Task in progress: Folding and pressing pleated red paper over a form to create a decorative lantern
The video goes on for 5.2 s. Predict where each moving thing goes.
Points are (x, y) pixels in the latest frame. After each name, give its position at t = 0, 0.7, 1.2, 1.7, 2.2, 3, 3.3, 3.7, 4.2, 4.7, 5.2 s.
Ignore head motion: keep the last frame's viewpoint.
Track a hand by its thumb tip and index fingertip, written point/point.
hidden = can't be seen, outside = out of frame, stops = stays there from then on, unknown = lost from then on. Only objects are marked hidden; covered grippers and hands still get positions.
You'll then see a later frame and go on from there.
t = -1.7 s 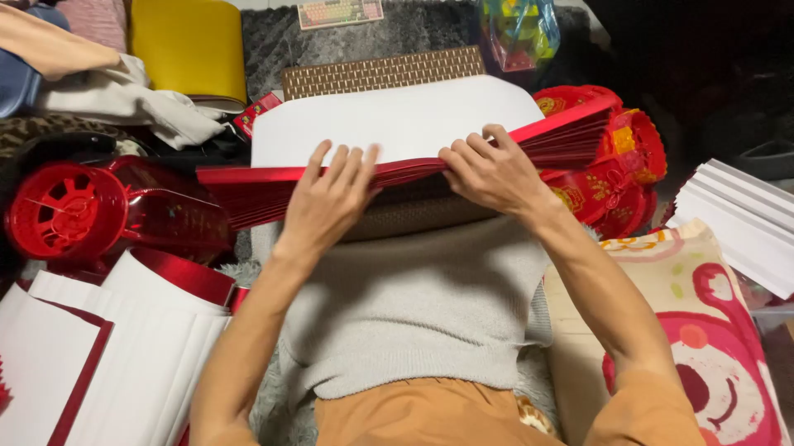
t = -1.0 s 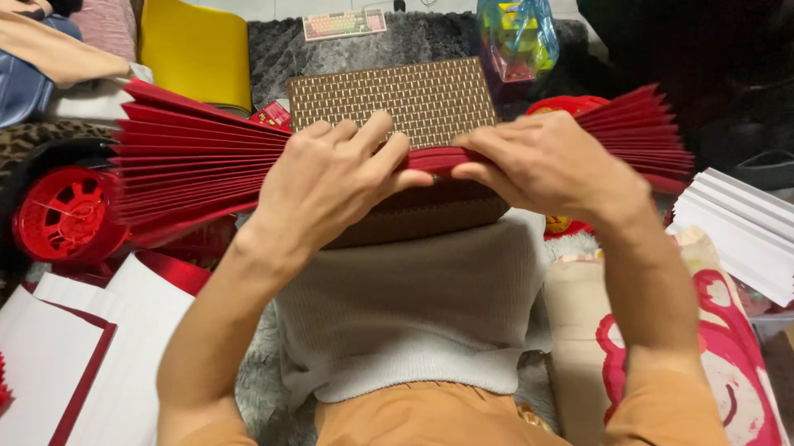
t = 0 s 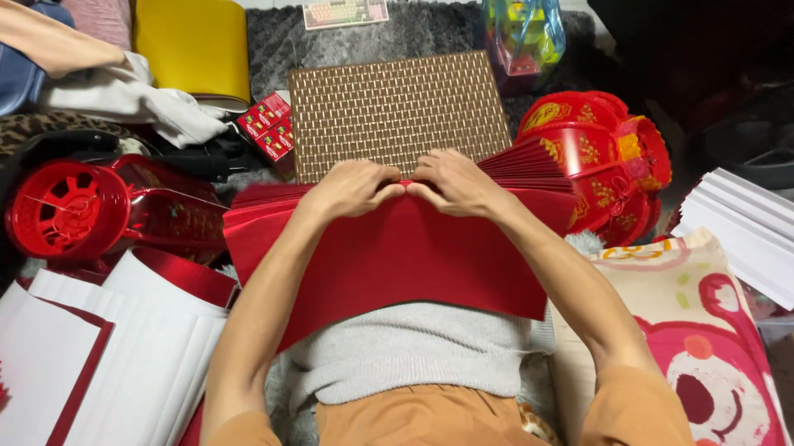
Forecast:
large pleated red paper sheet with white back: (403, 223) (358, 243) (373, 250) (420, 228) (522, 134) (495, 124) (492, 118) (471, 146) (405, 189) (365, 219) (422, 213)
left hand: (399, 189)/(400, 188) (362, 210)/(366, 205) (360, 215)/(354, 214) (382, 212)/(357, 216) (408, 154)/(385, 178) (401, 224)/(385, 247) (407, 239)/(390, 258) (355, 246)/(346, 232) (374, 125)/(360, 165) (330, 155)/(302, 193) (355, 143)/(328, 178)
right hand: (407, 189)/(417, 188) (474, 199)/(471, 197) (534, 181)/(515, 188) (543, 152)/(516, 141) (370, 125)/(422, 136) (381, 96)/(430, 99) (375, 103)/(423, 102) (371, 102)/(408, 130) (378, 122)/(402, 146) (509, 118)/(532, 154) (479, 137)/(504, 155)

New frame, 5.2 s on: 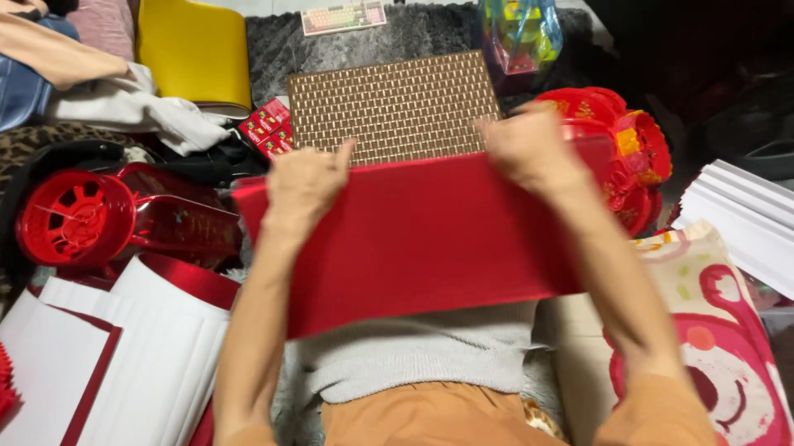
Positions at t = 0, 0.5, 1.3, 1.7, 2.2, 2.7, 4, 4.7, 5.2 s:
large pleated red paper sheet with white back: (419, 213) (402, 218) (319, 247) (346, 233) (422, 220) (448, 211) (393, 204) (383, 209) (373, 206)
left hand: (351, 146)/(326, 182) (318, 166)/(304, 200) (366, 169)/(354, 201) (407, 159)/(393, 193) (384, 167)/(362, 196) (338, 154)/(309, 198) (366, 169)/(365, 155) (355, 170)/(356, 157) (387, 168)/(386, 155)
right hand: (473, 137)/(498, 153) (436, 143)/(460, 168) (448, 152)/(470, 182) (470, 139)/(494, 168) (472, 141)/(494, 166) (434, 140)/(458, 164) (438, 159)/(433, 144) (465, 162)/(460, 145) (484, 164)/(474, 152)

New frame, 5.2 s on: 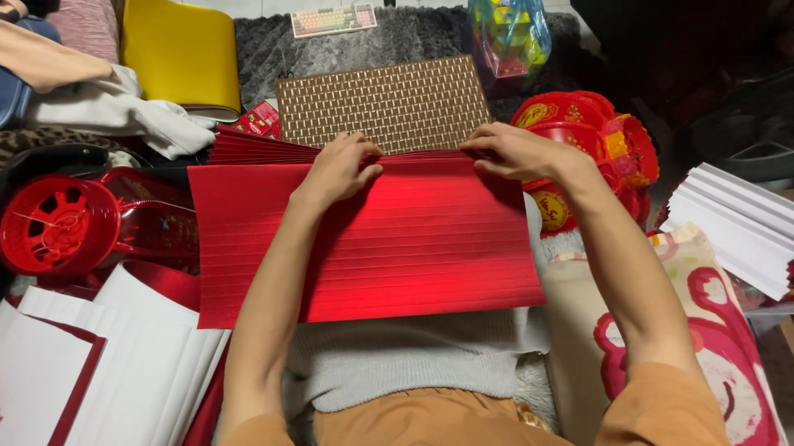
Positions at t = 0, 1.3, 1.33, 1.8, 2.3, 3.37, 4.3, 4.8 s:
large pleated red paper sheet with white back: (366, 208) (373, 222) (373, 222) (373, 228) (371, 230) (423, 207) stops
left hand: (379, 169)/(379, 157) (325, 190)/(323, 171) (324, 191)/(324, 169) (320, 189)/(322, 182) (324, 192)/(327, 186) (321, 186)/(327, 164) (295, 193)/(298, 176) (285, 198)/(290, 169)
right hand: (477, 166)/(467, 153) (468, 174)/(466, 158) (468, 174)/(467, 158) (470, 173)/(472, 169) (490, 178)/(472, 177) (410, 165)/(403, 156) stops

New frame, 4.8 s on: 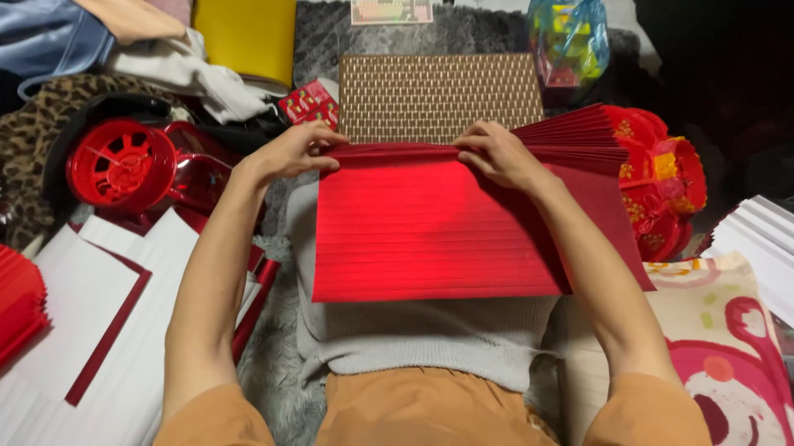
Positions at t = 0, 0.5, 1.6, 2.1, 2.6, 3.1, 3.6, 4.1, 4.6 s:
large pleated red paper sheet with white back: (466, 196) (469, 197) (473, 209) (470, 210) (463, 214) (471, 208) (487, 76) (457, 125) (460, 133)
left hand: (335, 167)/(344, 140) (346, 167)/(352, 154) (335, 173)/(350, 163) (389, 163)/(365, 163) (437, 177)/(422, 165) (440, 167)/(429, 157) (443, 126)/(442, 113) (419, 167)/(417, 168) (419, 176)/(410, 178)
right hand: (457, 157)/(451, 146) (458, 158)/(455, 148) (460, 172)/(462, 170) (461, 180)/(461, 180) (456, 182)/(462, 174) (464, 169)/(464, 163) (468, 121)/(464, 114) (442, 163)/(441, 167) (436, 169)/(440, 176)

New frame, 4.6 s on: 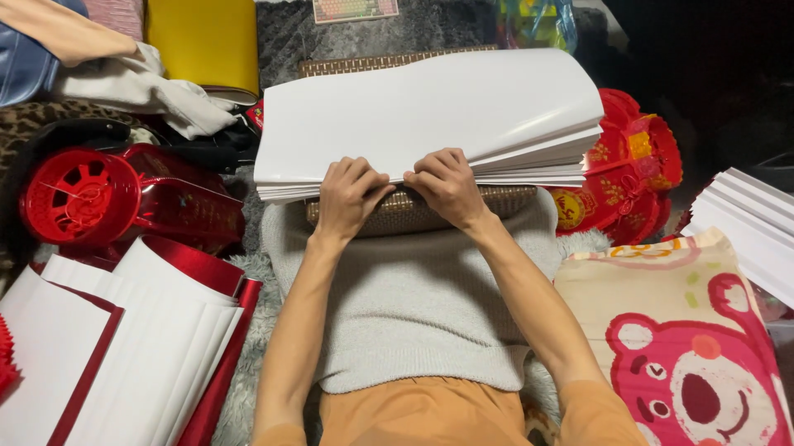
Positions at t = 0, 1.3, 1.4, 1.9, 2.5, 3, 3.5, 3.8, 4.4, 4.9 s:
large pleated red paper sheet with white back: (428, 134) (404, 137) (401, 140) (397, 139) (395, 135) (389, 134) (385, 131) (378, 128) (365, 127) (353, 121)
left hand: (391, 182)/(382, 184) (388, 187)/(387, 181) (383, 187)/(382, 182) (381, 187)/(379, 181) (400, 180)/(404, 179) (417, 179)/(416, 174) (419, 174)/(415, 176) (431, 167)/(428, 172) (433, 166)/(430, 169) (453, 166)/(449, 170)
right hand: (407, 173)/(412, 180) (399, 183)/(393, 186) (404, 181)/(397, 180) (425, 178)/(417, 174) (425, 177)/(418, 179) (441, 172)/(434, 176) (450, 167)/(447, 170) (457, 165)/(449, 165) (459, 162)/(458, 159) (475, 162)/(470, 163)

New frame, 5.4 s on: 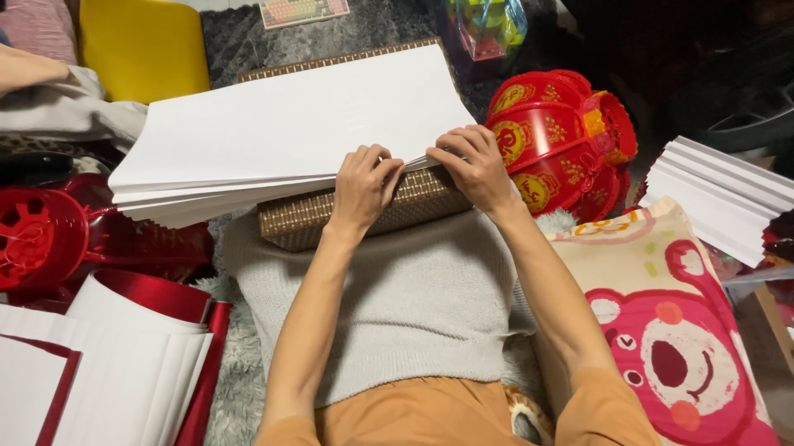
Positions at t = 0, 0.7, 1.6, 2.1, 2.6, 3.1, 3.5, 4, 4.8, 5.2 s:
large pleated red paper sheet with white back: (298, 139) (290, 136) (286, 137) (286, 132) (288, 130) (286, 129) (286, 130) (284, 130) (280, 129) (283, 139)
left hand: (404, 164)/(397, 168) (424, 158)/(426, 157) (418, 165)/(422, 165) (418, 169)/(420, 168) (418, 173)/(426, 159) (418, 167)/(427, 150) (418, 167)/(424, 153) (417, 165)/(422, 153) (424, 158)/(421, 163) (426, 164)/(422, 166)
right hand: (438, 154)/(430, 152) (441, 158)/(429, 156) (468, 146)/(473, 129) (471, 154)/(473, 133) (469, 150)/(466, 137) (470, 149)/(464, 144) (468, 150)/(462, 142) (463, 148)/(451, 143) (455, 158)/(445, 153) (444, 161)/(443, 156)

